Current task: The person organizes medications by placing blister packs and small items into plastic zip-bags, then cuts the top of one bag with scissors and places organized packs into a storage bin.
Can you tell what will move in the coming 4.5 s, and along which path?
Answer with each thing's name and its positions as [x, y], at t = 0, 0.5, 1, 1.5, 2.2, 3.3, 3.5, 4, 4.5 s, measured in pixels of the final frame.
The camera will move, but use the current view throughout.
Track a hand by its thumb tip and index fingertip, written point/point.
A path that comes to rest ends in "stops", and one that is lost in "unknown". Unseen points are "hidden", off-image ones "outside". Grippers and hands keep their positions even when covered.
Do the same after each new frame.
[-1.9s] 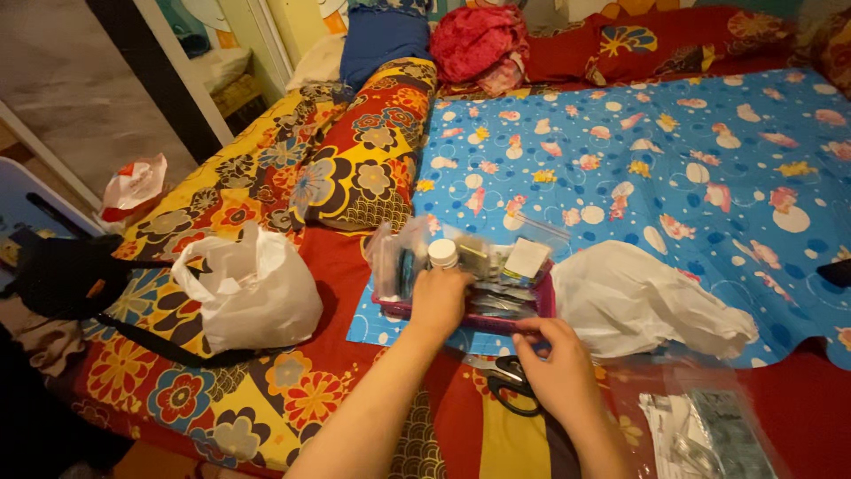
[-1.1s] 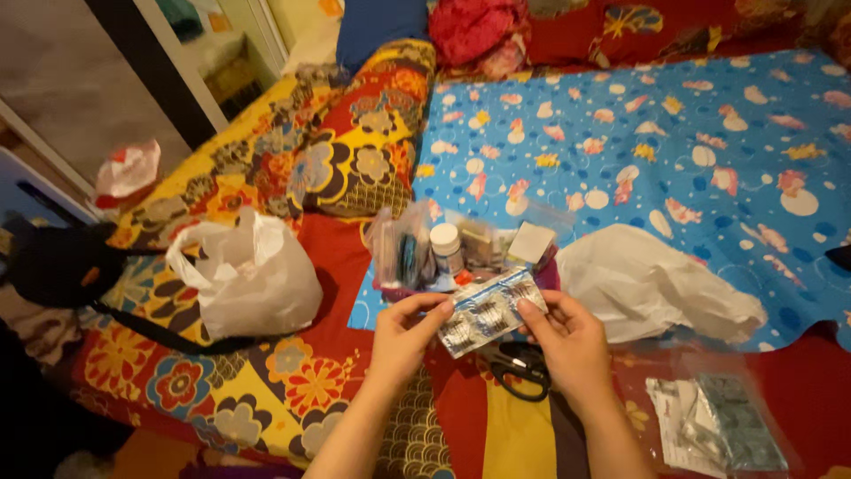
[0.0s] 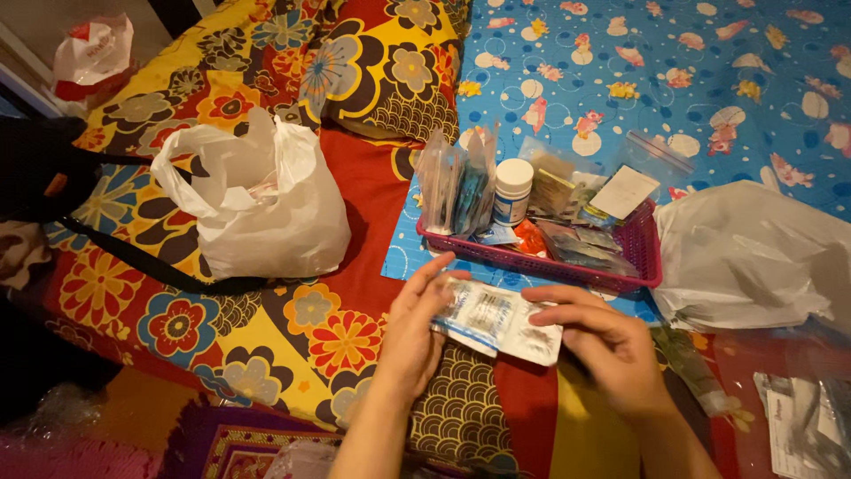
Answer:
silver foil blister strip: [497, 322] [514, 330] [512, 326] [511, 326] [484, 302] [502, 312] stops
left hand: [452, 295]/[456, 258] [511, 380]/[495, 273] [503, 364]/[495, 284] [502, 365]/[498, 281] [427, 274]/[456, 258] [436, 280]/[477, 268] stops
right hand: [562, 330]/[539, 319] [549, 331]/[541, 308] [548, 322]/[542, 298] [546, 321]/[542, 300] [567, 317]/[564, 292] [583, 322]/[576, 301] stops

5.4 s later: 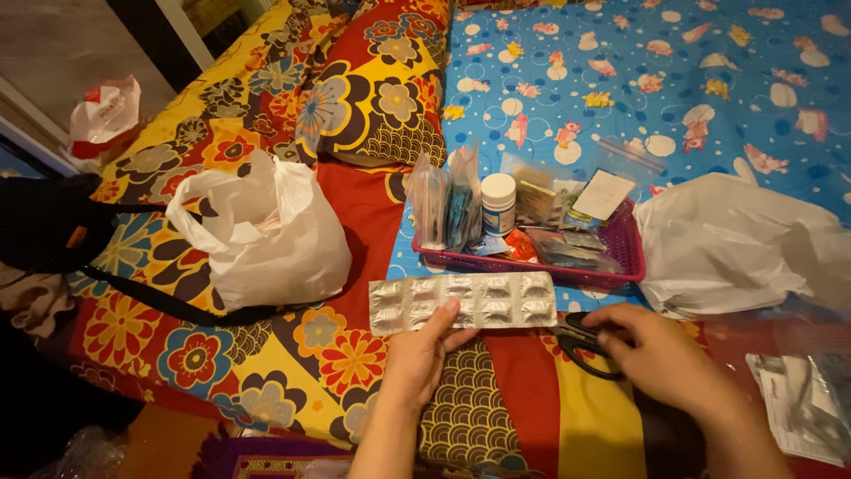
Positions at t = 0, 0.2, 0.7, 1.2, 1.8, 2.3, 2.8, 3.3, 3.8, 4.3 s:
silver foil blister strip: [463, 302] [454, 309] [394, 338] [378, 329] [370, 328] [342, 341] [373, 333] [375, 335] [367, 344] [341, 344]
black-handled scissors: [580, 341] [582, 345] [536, 348] [472, 378] [466, 366] [463, 386] [464, 386] [464, 382] [463, 375] [459, 391]
left hand: [453, 305]/[453, 286] [444, 312]/[440, 294] [386, 348]/[381, 329] [367, 342]/[366, 322] [360, 337]/[363, 317] [350, 340]/[348, 320] [378, 336]/[381, 321] [385, 335]/[382, 325] [392, 337]/[384, 323] [352, 337]/[355, 323]
right hand: [593, 332]/[590, 318] [595, 363]/[592, 330] [534, 373]/[532, 362] [481, 395]/[483, 390] [476, 380]/[482, 378] [480, 396]/[485, 397] [477, 399]/[479, 394] [471, 398]/[478, 393] [474, 391]/[484, 392] [475, 401]/[483, 399]

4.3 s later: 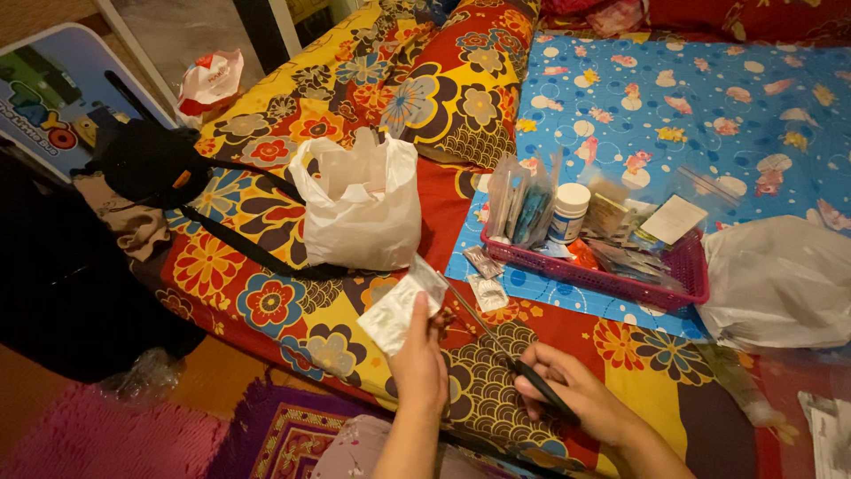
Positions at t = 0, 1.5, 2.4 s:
silver foil blister strip: [403, 306] [432, 303] [443, 306]
left hand: [415, 301]/[417, 290] [440, 298]/[419, 278] [454, 301]/[431, 287]

